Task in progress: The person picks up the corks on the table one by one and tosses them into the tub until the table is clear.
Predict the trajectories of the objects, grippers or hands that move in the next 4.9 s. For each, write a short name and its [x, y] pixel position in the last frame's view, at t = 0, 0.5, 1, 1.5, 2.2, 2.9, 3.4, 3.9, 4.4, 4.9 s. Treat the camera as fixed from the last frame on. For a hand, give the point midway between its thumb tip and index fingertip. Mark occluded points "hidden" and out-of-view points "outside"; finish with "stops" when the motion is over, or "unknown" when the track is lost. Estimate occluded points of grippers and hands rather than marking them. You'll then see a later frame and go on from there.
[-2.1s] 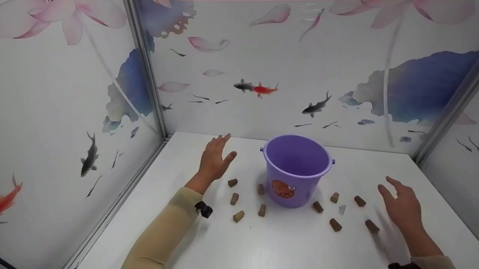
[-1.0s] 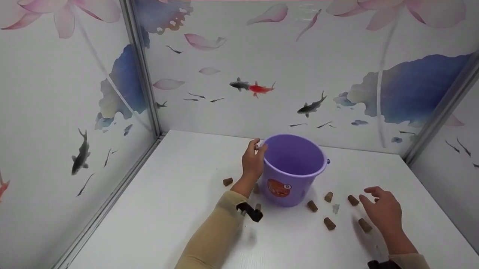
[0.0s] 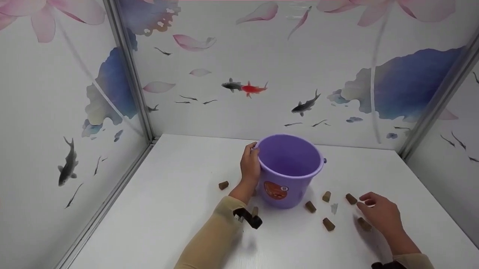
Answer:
right hand: [362, 201] [360, 205] [358, 209] [357, 213] [357, 218] [359, 220] [359, 220] [354, 214] [352, 208] [348, 193]

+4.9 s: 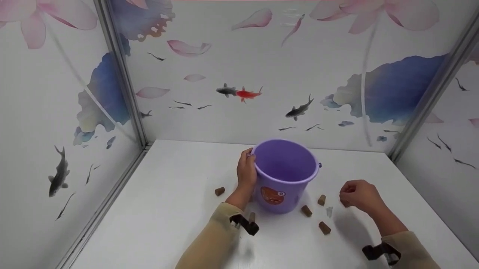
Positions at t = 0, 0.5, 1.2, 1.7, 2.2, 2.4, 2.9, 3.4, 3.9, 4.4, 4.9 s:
brown cork: hidden hidden hidden hidden hidden [304, 151] [293, 151] [290, 151] hidden hidden hidden
right hand: [343, 197] [342, 179] [333, 162] [317, 157] [310, 154] [306, 152] [294, 151] [291, 152] [292, 156] [303, 160] [320, 160]

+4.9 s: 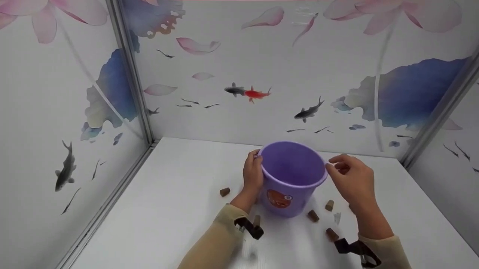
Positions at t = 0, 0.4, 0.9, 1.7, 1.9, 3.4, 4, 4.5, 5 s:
right hand: [329, 164] [355, 168] [373, 178] [366, 185] [362, 187] [355, 199] [353, 202] [353, 204] [351, 206]

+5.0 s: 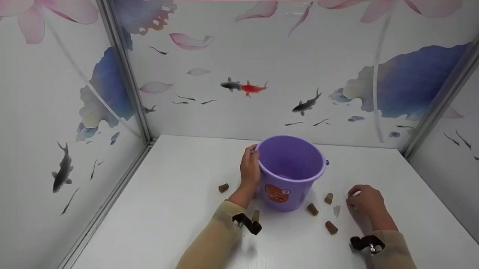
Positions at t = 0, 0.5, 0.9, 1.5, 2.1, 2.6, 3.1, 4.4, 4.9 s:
brown cork: hidden hidden hidden hidden [350, 177] [350, 174] [349, 171] [340, 159] [339, 150]
right hand: [351, 198] [351, 199] [351, 197] [349, 185] [347, 178] [346, 174] [347, 170] [338, 158] [335, 149]

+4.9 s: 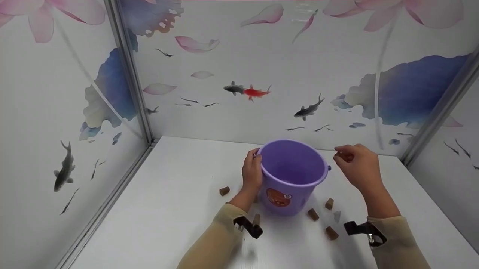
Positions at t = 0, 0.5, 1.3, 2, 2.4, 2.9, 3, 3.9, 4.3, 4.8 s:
brown cork: [342, 155] [323, 155] hidden hidden hidden hidden hidden hidden hidden hidden
right hand: [338, 155] [321, 153] [313, 146] [301, 147] [300, 146] [302, 149] [303, 149] [331, 158] [335, 168] [343, 173]

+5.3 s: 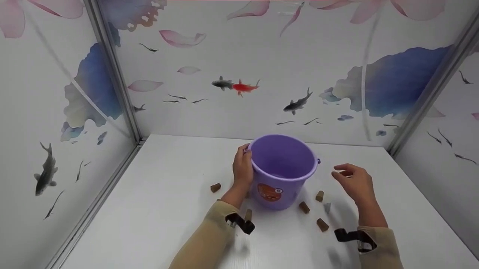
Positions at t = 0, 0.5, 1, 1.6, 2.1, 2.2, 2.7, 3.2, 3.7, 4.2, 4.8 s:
brown cork: [323, 225] [323, 225] [323, 225] [323, 225] [323, 225] [323, 225] [323, 225] [329, 229] [329, 228] [330, 225] [330, 215]
right hand: [335, 171] [330, 176] [325, 187] [321, 204] [319, 213] [319, 215] [318, 222] [319, 225] [320, 225] [320, 218] [321, 208]

